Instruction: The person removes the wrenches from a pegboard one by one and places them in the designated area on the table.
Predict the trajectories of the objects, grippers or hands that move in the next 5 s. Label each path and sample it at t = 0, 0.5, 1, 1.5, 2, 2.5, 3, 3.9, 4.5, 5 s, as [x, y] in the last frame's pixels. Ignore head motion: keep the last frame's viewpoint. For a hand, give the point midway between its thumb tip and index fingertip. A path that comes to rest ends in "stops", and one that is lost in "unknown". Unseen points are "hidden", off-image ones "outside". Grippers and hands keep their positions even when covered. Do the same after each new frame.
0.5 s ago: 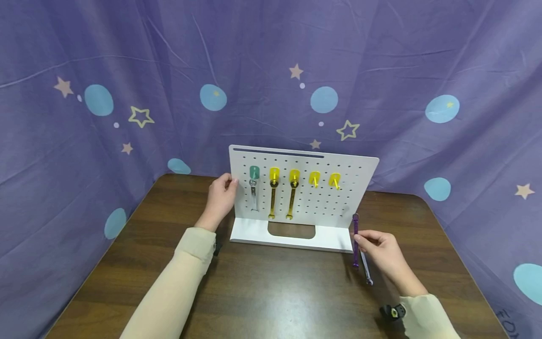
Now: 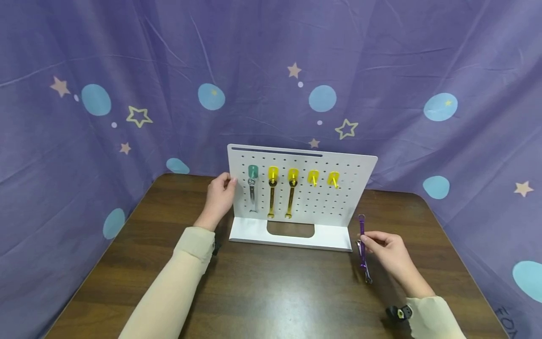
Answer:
purple wrench: [362, 243] [365, 246] [367, 248] [370, 252] [373, 256] [375, 259] [375, 262] stops
right hand: [355, 237] [357, 239] [360, 242] [361, 246] [363, 249] [365, 253] [366, 256] [367, 260] [370, 252] [363, 243]

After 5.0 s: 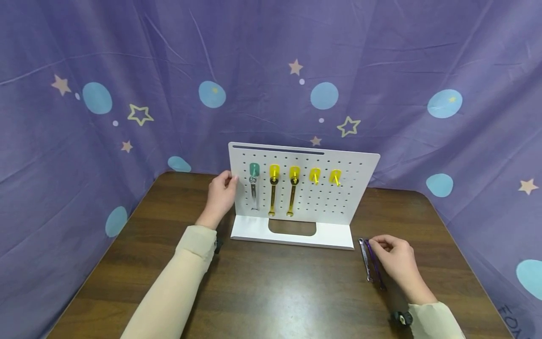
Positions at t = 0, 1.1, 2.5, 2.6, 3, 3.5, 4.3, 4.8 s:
right hand: [365, 241] [342, 234] [328, 228] [327, 228] [325, 228] [322, 227] [316, 225] [314, 224]

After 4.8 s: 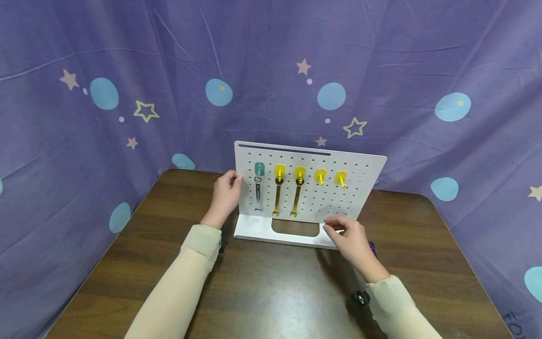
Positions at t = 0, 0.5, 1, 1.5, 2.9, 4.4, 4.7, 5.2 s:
right hand: [318, 225] [314, 223] [311, 220] [306, 218] [294, 203] stops

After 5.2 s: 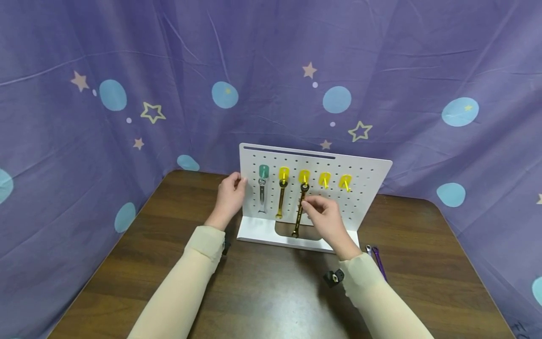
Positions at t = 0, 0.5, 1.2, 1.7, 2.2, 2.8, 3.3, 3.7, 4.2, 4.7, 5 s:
large gold wrench: [300, 210] [301, 211] [299, 213] [300, 214] [305, 218] [316, 223] [321, 226] [324, 227] [328, 230] [329, 230] [331, 232]
right hand: [296, 202] [296, 203] [295, 203] [295, 205] [300, 209] [311, 214] [316, 218] [319, 219] [322, 221] [324, 222] [327, 222]

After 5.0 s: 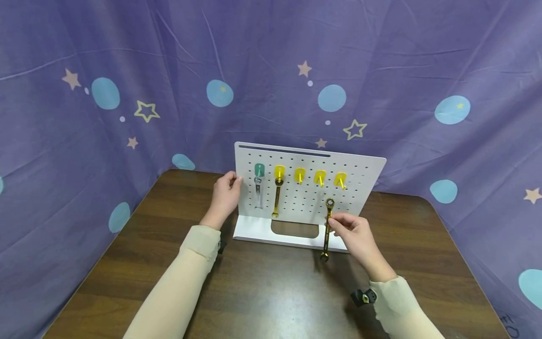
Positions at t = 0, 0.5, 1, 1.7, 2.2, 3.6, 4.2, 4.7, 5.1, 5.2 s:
large gold wrench: [327, 230] [331, 231] [335, 233] [338, 236] [345, 239] [358, 246] [366, 251] [371, 254] [375, 257] [376, 258]
right hand: [322, 220] [325, 222] [329, 223] [333, 225] [339, 228] [353, 234] [361, 237] [366, 239] [368, 244] [369, 244]

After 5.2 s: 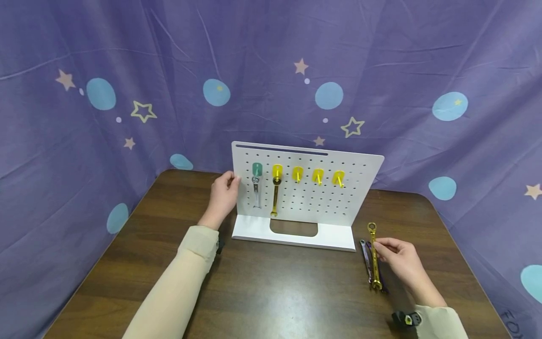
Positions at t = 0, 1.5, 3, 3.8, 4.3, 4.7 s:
large gold wrench: [374, 256] [387, 266] [386, 271] stops
right hand: [367, 242] [378, 252] [380, 261] [379, 240] [365, 235] [355, 234]

